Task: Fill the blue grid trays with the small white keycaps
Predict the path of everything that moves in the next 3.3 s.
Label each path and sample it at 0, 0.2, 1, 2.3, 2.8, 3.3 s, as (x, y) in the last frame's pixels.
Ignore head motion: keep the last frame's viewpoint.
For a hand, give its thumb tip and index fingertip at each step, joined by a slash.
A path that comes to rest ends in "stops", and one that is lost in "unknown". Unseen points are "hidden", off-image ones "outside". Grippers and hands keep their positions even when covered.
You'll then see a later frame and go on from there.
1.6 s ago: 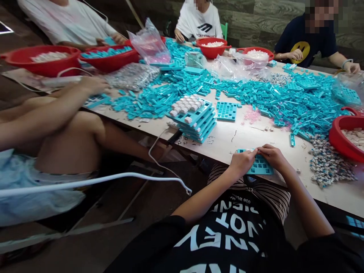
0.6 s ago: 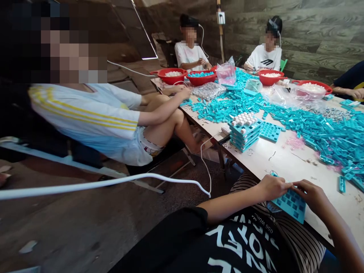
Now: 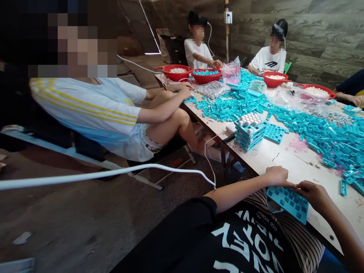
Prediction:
left hand: (300, 187)/(286, 180) (299, 188)/(286, 182) (291, 184)/(283, 178) unknown
right hand: (293, 188)/(297, 191) (293, 189)/(297, 191) (293, 188)/(295, 183) (285, 188)/(281, 184) stops

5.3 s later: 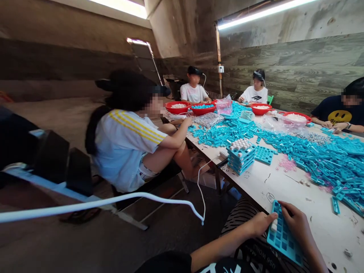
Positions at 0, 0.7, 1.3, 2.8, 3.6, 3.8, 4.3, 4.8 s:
blue grid tray: (284, 235) (290, 222) (293, 225) stops
right hand: (283, 206)/(278, 202) (301, 227)/(302, 215) (334, 239)/(331, 237) (298, 216)/(296, 217) (301, 215)/(298, 209) (305, 213)/(303, 208) (307, 214)/(305, 210) (303, 217)/(301, 213)

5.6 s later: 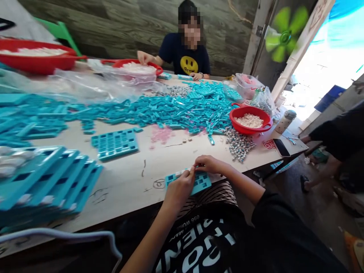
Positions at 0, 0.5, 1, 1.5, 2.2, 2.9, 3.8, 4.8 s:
blue grid tray: (189, 183) (191, 182) (190, 182) (191, 182) (189, 175) stops
left hand: (193, 176)/(195, 168) (194, 176)/(196, 168) (194, 176)/(196, 167) (195, 174)/(195, 164) (194, 170)/(195, 159) (195, 168)/(196, 162) (193, 166)/(195, 168) (193, 166)/(196, 168)
right hand: (196, 170)/(197, 169) (197, 170)/(197, 169) (197, 170)/(195, 168) (195, 170)/(194, 167) (246, 151)/(227, 162) (194, 165)/(200, 169) stops

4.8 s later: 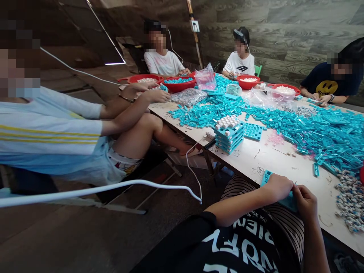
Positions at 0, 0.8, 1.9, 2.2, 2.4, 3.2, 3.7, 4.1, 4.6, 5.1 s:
blue grid tray: (280, 191) (279, 190) (274, 178) (273, 178) (274, 178) (278, 180) stops
left hand: (291, 187)/(289, 189) (285, 180)/(273, 177) (271, 166)/(264, 172) (270, 175)/(261, 173) (271, 177)/(264, 174) (264, 197)/(262, 200) (277, 217)/(273, 219) (269, 201)/(272, 206) (262, 205)/(270, 204) (258, 197)/(265, 197)
right hand: (293, 188)/(293, 193) (316, 199)/(315, 197) (309, 195)/(316, 190) (315, 193)/(315, 191) (315, 194)/(313, 192) (275, 189)/(273, 184) (279, 191)/(278, 188) (273, 190)/(273, 188) stops

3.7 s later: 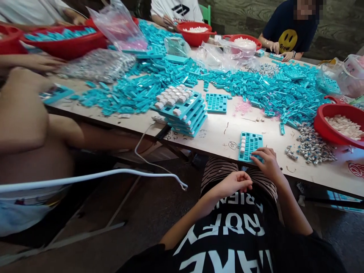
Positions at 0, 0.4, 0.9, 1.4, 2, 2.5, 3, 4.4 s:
left hand: (253, 182)/(250, 184) (244, 170)/(248, 173) (238, 175)/(247, 171) (234, 169)/(241, 167) (244, 169)/(235, 163) (237, 160)/(236, 172) unknown
right hand: (253, 158)/(252, 154) (247, 159)/(247, 157) (247, 158)/(246, 157) (247, 159)/(246, 157) (243, 170)/(241, 166) (250, 158)/(250, 156) (248, 162)/(248, 161) (244, 162)/(245, 164)

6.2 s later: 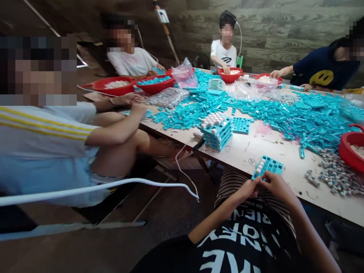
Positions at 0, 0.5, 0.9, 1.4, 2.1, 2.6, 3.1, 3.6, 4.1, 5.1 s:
blue grid tray: (268, 171) (263, 170) (269, 165) (267, 161) (267, 160) (267, 161) (267, 160) (265, 161) (266, 162) (272, 167)
right hand: (259, 179)/(261, 181) (305, 180)/(308, 176) (303, 173)/(308, 171) (308, 173)/(310, 171) (307, 172)/(309, 170) (304, 173)/(305, 168) (302, 173)/(303, 168) (292, 170)/(291, 166) (327, 162)/(317, 161) (304, 170)/(303, 181)

